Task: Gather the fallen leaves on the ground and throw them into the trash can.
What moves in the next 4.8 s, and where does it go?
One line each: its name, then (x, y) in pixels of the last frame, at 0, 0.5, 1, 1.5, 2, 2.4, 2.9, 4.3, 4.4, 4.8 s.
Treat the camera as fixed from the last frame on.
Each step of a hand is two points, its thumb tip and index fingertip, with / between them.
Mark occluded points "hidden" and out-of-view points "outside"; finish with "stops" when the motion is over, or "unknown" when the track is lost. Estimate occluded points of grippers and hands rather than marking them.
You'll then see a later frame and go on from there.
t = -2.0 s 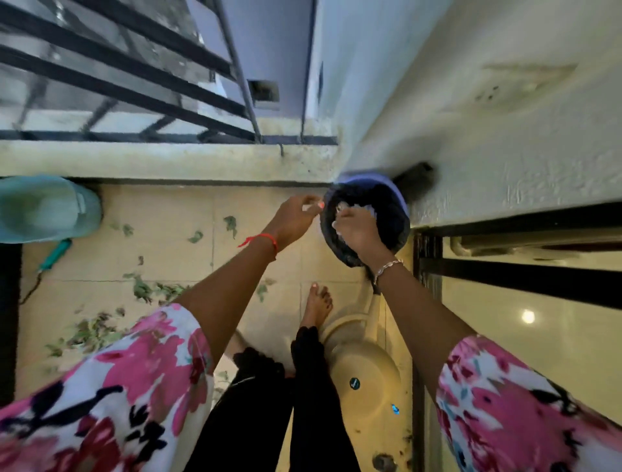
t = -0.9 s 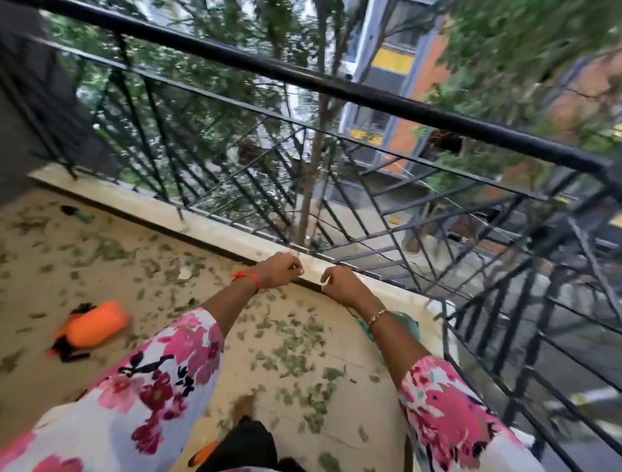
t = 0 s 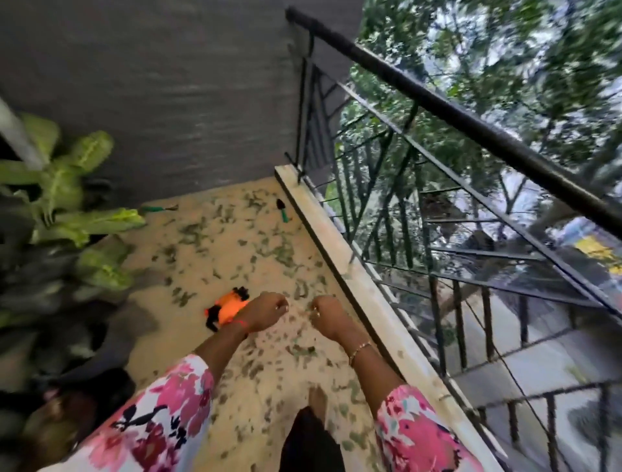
bunch of green leaves: hidden (253, 203) (253, 203) (253, 203) (253, 203) (253, 203) (253, 203) (246, 208) (243, 210) (236, 210)
left hand: (286, 305)/(283, 309) (275, 225)/(270, 226) (251, 196)/(247, 198) (236, 162)/(233, 165) (222, 145)/(221, 148) (224, 169)/(220, 168) (242, 204)/(238, 200) (223, 197)/(215, 196) (225, 198)/(217, 196) (225, 197)/(228, 198)
right hand: (313, 314)/(312, 311) (299, 236)/(301, 233) (275, 197)/(278, 196) (261, 167)/(265, 165) (243, 148)/(246, 146) (234, 174)/(236, 171) (253, 194)/(260, 190) (230, 193)/(229, 190) (228, 194)/(226, 192) (235, 196)/(233, 198)

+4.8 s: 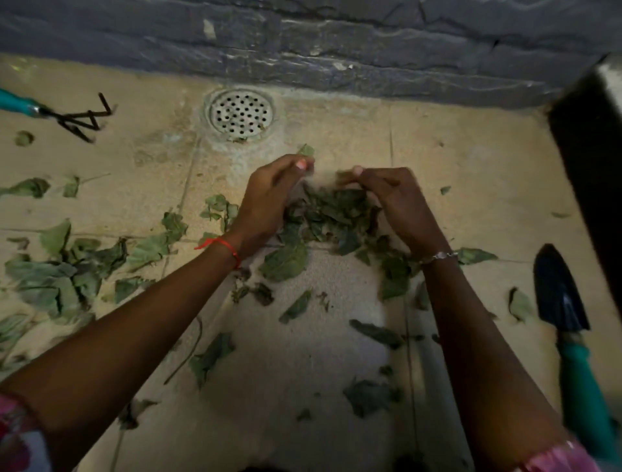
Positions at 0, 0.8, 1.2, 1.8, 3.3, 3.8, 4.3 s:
bunch of green leaves: (332, 216) (365, 236) (339, 254) (246, 305) (173, 303) stops
left hand: (302, 160)/(317, 164) (359, 206)/(360, 186) (344, 219)/(350, 202) (234, 252)/(238, 245) (1, 181)/outside outside (8, 189)/(34, 178)
right hand: (356, 169)/(340, 175) (413, 191)/(426, 182) (363, 220)/(363, 200) (238, 262)/(228, 243) (57, 190)/(58, 161) (1, 183)/(7, 127) (18, 195)/(14, 191)

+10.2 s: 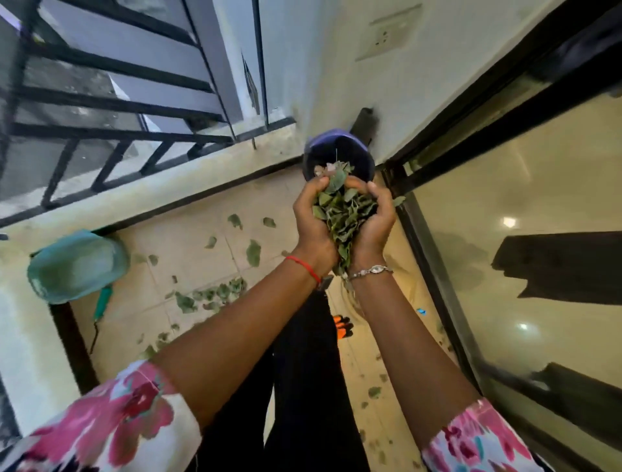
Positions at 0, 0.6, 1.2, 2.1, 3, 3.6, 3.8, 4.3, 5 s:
bunch of green leaves: (343, 209) (347, 158) (327, 171) hidden hidden hidden hidden hidden hidden
left hand: (334, 178)/(349, 176) (338, 139)/(349, 141) (324, 157)/(316, 151) (222, 147)/(222, 129) outside outside outside outside outside
right hand: (362, 182)/(347, 179) (355, 145)/(348, 142) (328, 155)/(328, 153) (258, 143)/(266, 127) outside outside outside outside outside

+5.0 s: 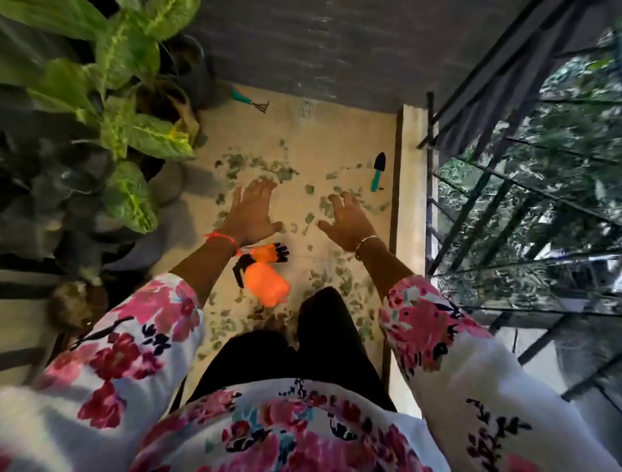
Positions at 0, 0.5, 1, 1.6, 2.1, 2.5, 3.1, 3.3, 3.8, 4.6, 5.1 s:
bunch of green and yellow leaves: (255, 167) (255, 167) (255, 167) (255, 167) (246, 160) (250, 160) (237, 162) (233, 162) (239, 173) (243, 179) (245, 178)
left hand: (283, 221)/(273, 179) (294, 148)/(278, 120) (280, 127)/(266, 106) (268, 178)/(252, 164) (260, 169)/(243, 163) (256, 165)/(242, 159) (233, 160)/(216, 158) (230, 160)/(217, 157) (226, 162)/(227, 160) (230, 173)/(225, 169) (216, 182)/(210, 182)
right hand: (319, 220)/(332, 194) (325, 142)/(330, 123) (299, 125)/(299, 112) (276, 171)/(281, 156) (261, 154)/(269, 141) (262, 150)/(263, 143) (243, 155)/(241, 147) (230, 152)/(226, 143) (231, 157)/(227, 160) (241, 166)/(236, 160) (246, 164)/(242, 162)

